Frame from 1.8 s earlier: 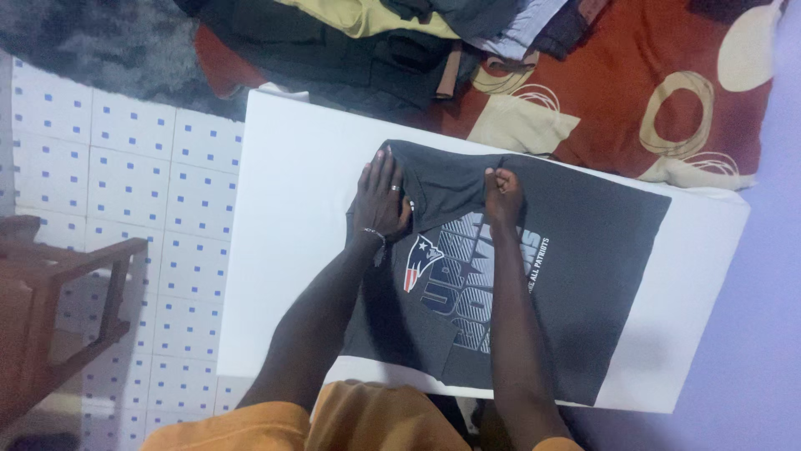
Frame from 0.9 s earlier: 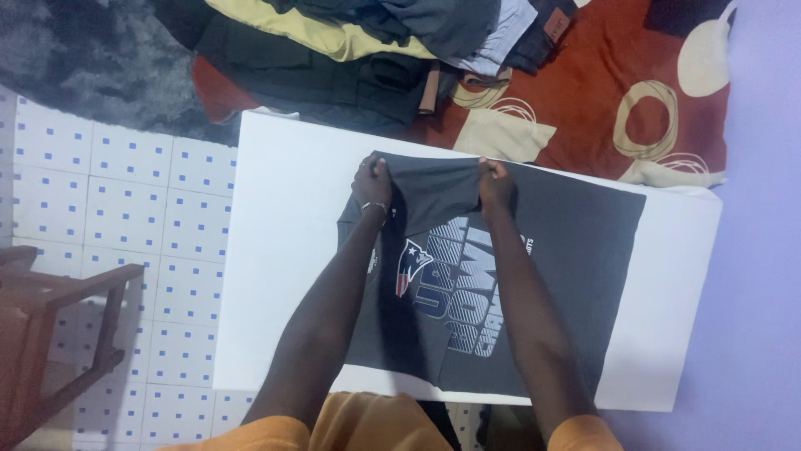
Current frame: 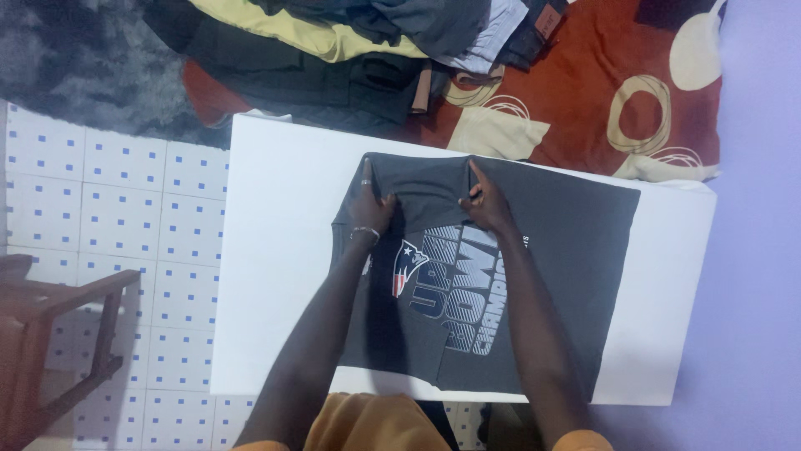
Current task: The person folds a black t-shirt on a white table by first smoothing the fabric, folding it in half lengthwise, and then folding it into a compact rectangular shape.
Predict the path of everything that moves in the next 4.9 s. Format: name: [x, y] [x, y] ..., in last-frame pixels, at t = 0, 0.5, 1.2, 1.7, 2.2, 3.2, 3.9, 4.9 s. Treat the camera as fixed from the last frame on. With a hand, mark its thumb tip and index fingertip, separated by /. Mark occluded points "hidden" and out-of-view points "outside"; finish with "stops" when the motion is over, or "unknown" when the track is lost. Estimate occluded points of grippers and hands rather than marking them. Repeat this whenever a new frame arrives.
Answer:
left hand: [392, 196]/[361, 158] [394, 219]/[368, 191] [420, 254]/[422, 219] [422, 253]/[421, 218] [424, 251]/[415, 233] [390, 195]/[378, 156] [393, 201]/[379, 160] [391, 203]/[375, 163]
right hand: [459, 205]/[471, 161] [464, 216]/[479, 176] [461, 221]/[468, 203] [469, 217]/[471, 211] [466, 213]/[471, 204] [465, 215]/[475, 210] [415, 202]/[440, 170] [426, 212]/[438, 177]

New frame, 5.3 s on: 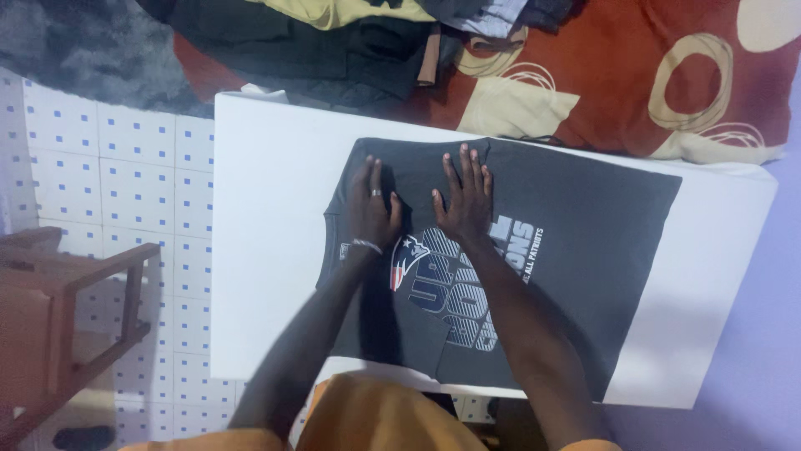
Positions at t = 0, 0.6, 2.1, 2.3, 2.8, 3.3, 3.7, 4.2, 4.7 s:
black Patriots t-shirt: [493, 268] [488, 272] [484, 270] [486, 274] [485, 276] [481, 276] [481, 277] [484, 280] [461, 297]
left hand: [392, 196]/[374, 160] [396, 233]/[393, 240] [420, 211]/[407, 173] [400, 193]/[376, 154] [399, 193]/[373, 154] [399, 194]/[372, 154] [398, 194]/[371, 153] [403, 195]/[379, 156] [415, 277]/[403, 243]
right hand: [435, 193]/[448, 155] [433, 198]/[446, 160] [430, 197]/[442, 159] [431, 200]/[444, 162] [408, 205]/[412, 173] [443, 182]/[464, 148] [440, 197]/[462, 161] [441, 200]/[463, 164] [451, 230]/[471, 199]

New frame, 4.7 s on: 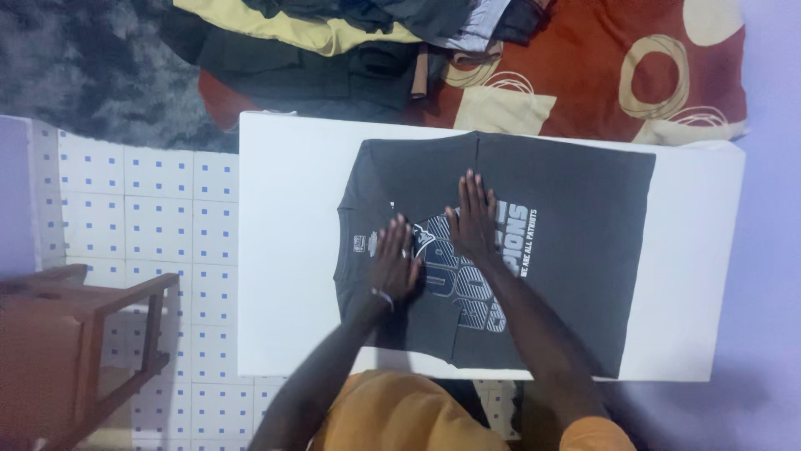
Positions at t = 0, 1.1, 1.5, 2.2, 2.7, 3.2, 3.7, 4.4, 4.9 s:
black Patriots t-shirt: [491, 253] [491, 253] [436, 285] [444, 276] [443, 277] [437, 282] [436, 277] [439, 272] [441, 281]
left hand: [418, 257]/[404, 225] [465, 377]/[454, 342] [484, 382]/[483, 361] [478, 348]/[480, 338] [482, 351]/[484, 342] [489, 359]/[492, 345] [479, 349]/[485, 337] [479, 351]/[475, 335] [489, 364]/[479, 343]
right hand: [449, 208]/[464, 178] [550, 386]/[569, 369] [572, 402]/[593, 387] [576, 400]/[580, 388] [580, 411]/[583, 411] [563, 405]/[569, 407] [500, 365]/[505, 363] [480, 350]/[478, 342] [515, 361]/[506, 342]

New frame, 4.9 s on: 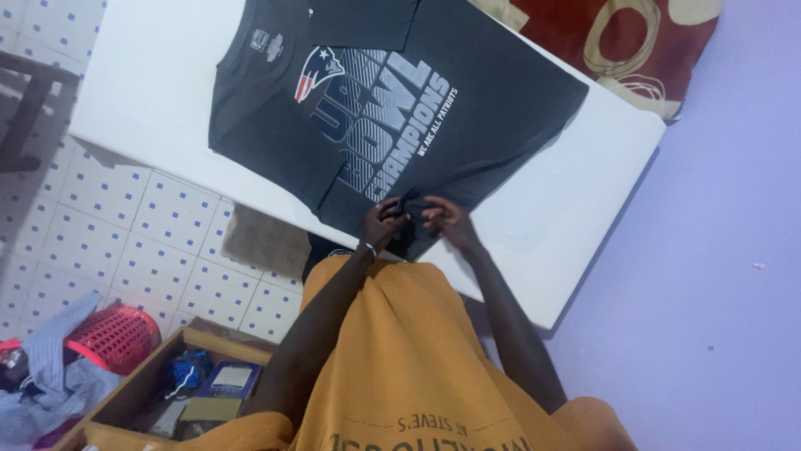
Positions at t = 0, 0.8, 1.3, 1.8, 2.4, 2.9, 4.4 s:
black Patriots t-shirt: [390, 115] [396, 119] [400, 118] [404, 118] [405, 115] [405, 112] [357, 72]
left hand: [406, 216]/[402, 199] [399, 214]/[401, 210] [402, 212]/[403, 208] [405, 211]/[406, 208] [395, 217]/[396, 215] [394, 210]/[397, 206] [242, 154]/[248, 156]
right hand: [431, 214]/[428, 200] [566, 129]/[568, 131] [586, 108]/[586, 102] [609, 82]/[595, 78] [603, 85]/[596, 85] [602, 78]/[598, 75] outside

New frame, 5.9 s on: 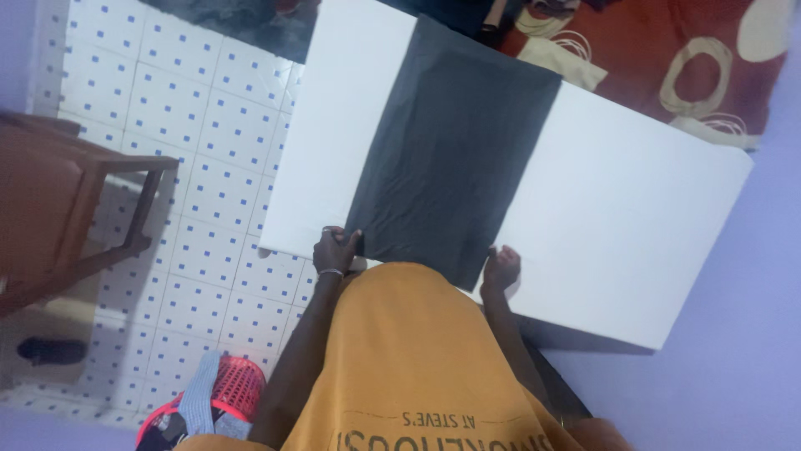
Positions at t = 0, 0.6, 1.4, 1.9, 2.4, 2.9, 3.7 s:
black Patriots t-shirt: [456, 150] [446, 190] [435, 222] [433, 230] [437, 252] [445, 253] [444, 248]
left hand: [360, 234]/[340, 234] [379, 265]/[350, 252] [365, 276]/[344, 263] [339, 288]/[325, 283] [354, 266]/[349, 256] [380, 235]/[372, 233] [373, 216]/[367, 219]
right hand: [492, 240]/[506, 244] [472, 284]/[480, 286] [471, 314]/[476, 309] [466, 318]/[478, 316] [464, 315]/[475, 295] [430, 303]/[441, 275] [428, 300]/[439, 268]

